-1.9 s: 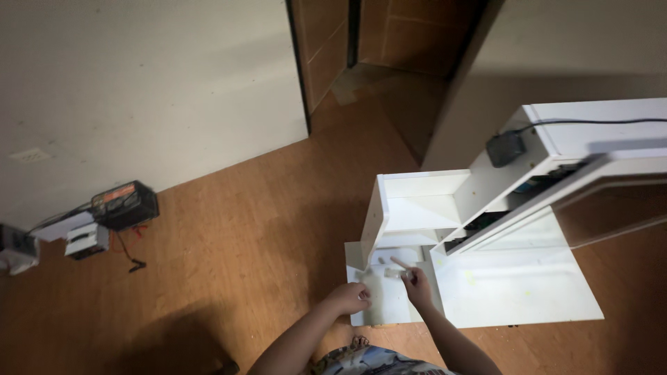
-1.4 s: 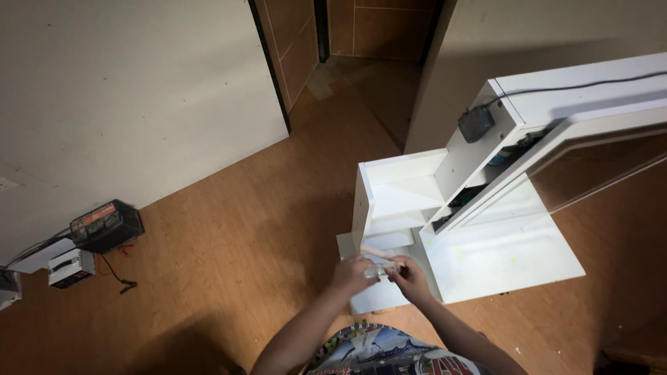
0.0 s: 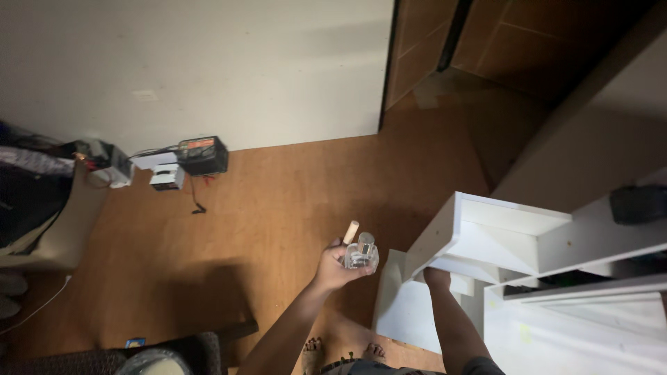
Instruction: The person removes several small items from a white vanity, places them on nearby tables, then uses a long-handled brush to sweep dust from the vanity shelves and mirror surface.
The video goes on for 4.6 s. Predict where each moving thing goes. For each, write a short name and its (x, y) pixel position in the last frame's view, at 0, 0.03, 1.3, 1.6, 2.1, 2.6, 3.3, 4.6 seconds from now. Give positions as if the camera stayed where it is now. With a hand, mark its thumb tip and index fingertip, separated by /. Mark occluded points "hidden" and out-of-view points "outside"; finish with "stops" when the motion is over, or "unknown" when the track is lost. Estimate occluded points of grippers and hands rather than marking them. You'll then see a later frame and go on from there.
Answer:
clear glass perfume bottle: (360, 254) (358, 255) (364, 280) (374, 289) (375, 282) (368, 268) (367, 263) (249, 280)
slim beige cosmetic tube: (350, 233) (348, 235) (361, 259) (375, 269) (392, 268) (382, 252) hidden hidden
spray bottle with teal cap: hidden hidden (423, 278) (407, 291) (395, 266) (385, 257) (381, 249) (250, 255)
left hand: (370, 270)/(366, 252) (368, 271)/(364, 253) (365, 301)/(362, 283) (373, 307)/(374, 294) (368, 292)/(385, 285) (363, 278)/(379, 268) (363, 271)/(376, 256) (252, 295)/(255, 273)
right hand: (424, 255)/(430, 249) (423, 254)/(431, 247) (427, 272)/(440, 273) (406, 287)/(420, 281) (399, 267)/(400, 273) (425, 264)/(450, 274) (425, 236)/(443, 225) (266, 261)/(262, 262)

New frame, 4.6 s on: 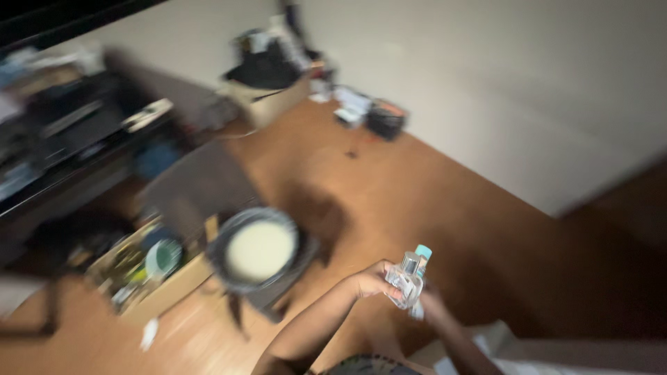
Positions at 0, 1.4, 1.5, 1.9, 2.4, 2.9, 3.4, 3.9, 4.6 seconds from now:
clear glass perfume bottle: (403, 283) outside outside outside outside outside outside outside outside
spray bottle with teal cap: (419, 267) (64, 282) (32, 301) outside outside outside outside outside outside
small clear bottle with white label: (418, 309) (92, 276) (62, 295) outside outside outside outside outside outside
left hand: (398, 297)/(410, 283) (30, 328)/(39, 306) outside outside outside outside outside outside outside
right hand: (408, 279)/(402, 277) (50, 268)/(52, 288) (16, 288)/(20, 306) outside outside outside outside outside outside

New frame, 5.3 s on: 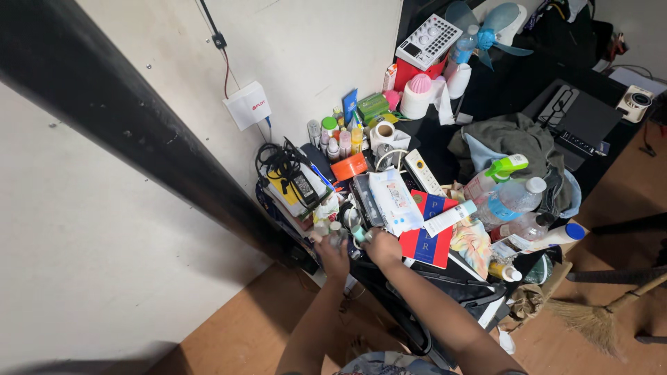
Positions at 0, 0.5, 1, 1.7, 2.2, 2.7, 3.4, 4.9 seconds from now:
clear glass perfume bottle: (335, 236) (347, 186) (349, 183) (356, 184) (365, 181) (365, 181) (365, 181) hidden
slim beige cosmetic tube: (317, 236) (322, 180) (324, 179) (338, 182) hidden hidden hidden hidden
spray bottle with teal cap: (360, 239) (365, 240) (371, 240) (376, 239) (382, 246) (397, 237) (415, 241) hidden
left hand: (345, 239)/(328, 232) (352, 189)/(335, 185) (351, 190)/(330, 183) (362, 195)/(338, 181) (382, 259)/(381, 243) (398, 246)/(396, 233) (427, 271)/(428, 257) outside
right hand: (361, 246)/(370, 237) (374, 257)/(375, 233) (381, 256)/(383, 232) (386, 256)/(392, 227) (390, 258)/(397, 231) (413, 235)/(421, 216) (444, 267)/(464, 246) outside

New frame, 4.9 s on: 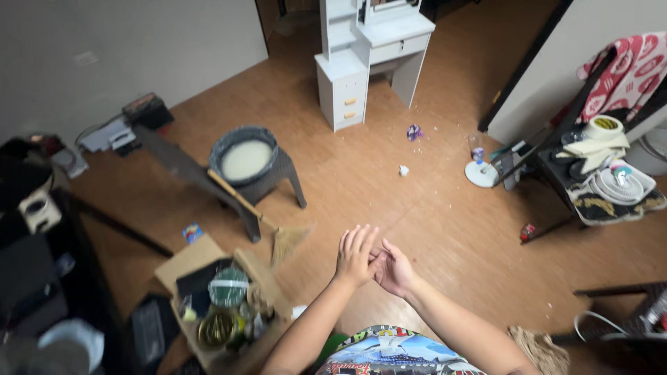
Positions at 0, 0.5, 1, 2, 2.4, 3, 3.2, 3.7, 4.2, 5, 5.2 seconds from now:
left hand: (381, 255)/(373, 230) (346, 149)/(375, 155) (353, 73)/(372, 77) outside outside outside outside outside outside outside outside
right hand: (384, 241)/(357, 247) (355, 173)/(354, 152) (363, 102)/(362, 82) (353, 9)/(350, 15) (373, 5)/(370, 8) (379, 10)/(379, 15) (376, 14)/(381, 14) (375, 21)/(377, 24) (376, 19)/(380, 13) (392, 18)/(395, 28) (391, 22)/(392, 31)

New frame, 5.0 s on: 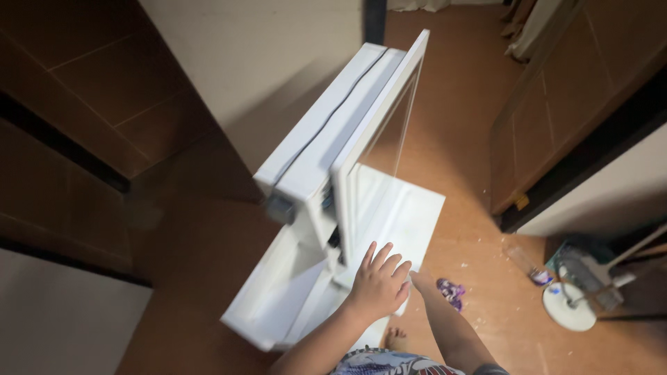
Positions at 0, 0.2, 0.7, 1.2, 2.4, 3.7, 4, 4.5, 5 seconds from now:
white long-handled broom: hidden hidden hidden hidden (608, 226) (608, 226) (608, 226) (575, 190) (579, 196)
left hand: (406, 284)/(407, 263) (363, 274)/(358, 257) (265, 269)/(255, 263) (265, 275)/(251, 258) outside (653, 250)/outside (652, 234)/outside (660, 214)/(664, 193) (653, 206)/(656, 188)
right hand: (408, 256)/(416, 263) (408, 261)/(411, 269) (406, 275)/(402, 288) (409, 291)/(408, 299) outside/(593, 354) (653, 223)/(652, 217) outside (627, 179)/(645, 162) (644, 176)/(641, 174)

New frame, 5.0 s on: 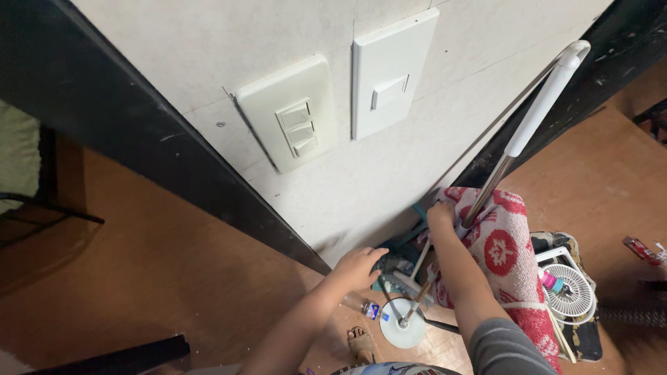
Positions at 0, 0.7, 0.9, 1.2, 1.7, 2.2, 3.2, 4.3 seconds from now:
white long-handled broom: (437, 214) (431, 251) (418, 248) (387, 238) (292, 274) (228, 301) (268, 248) (275, 257)
left hand: (379, 272)/(386, 250) (360, 283)/(364, 264) (356, 291)/(355, 273) (350, 299)/(340, 267) (292, 341)/(277, 326) (204, 353)/(202, 374) (259, 302)/(258, 295) (268, 303)/(263, 298)
right hand: (433, 213)/(436, 209) (419, 263)/(422, 260) (411, 262)/(408, 257) (389, 264)/(387, 262) outside outside (285, 304)/(294, 304) (278, 360)/(285, 361)

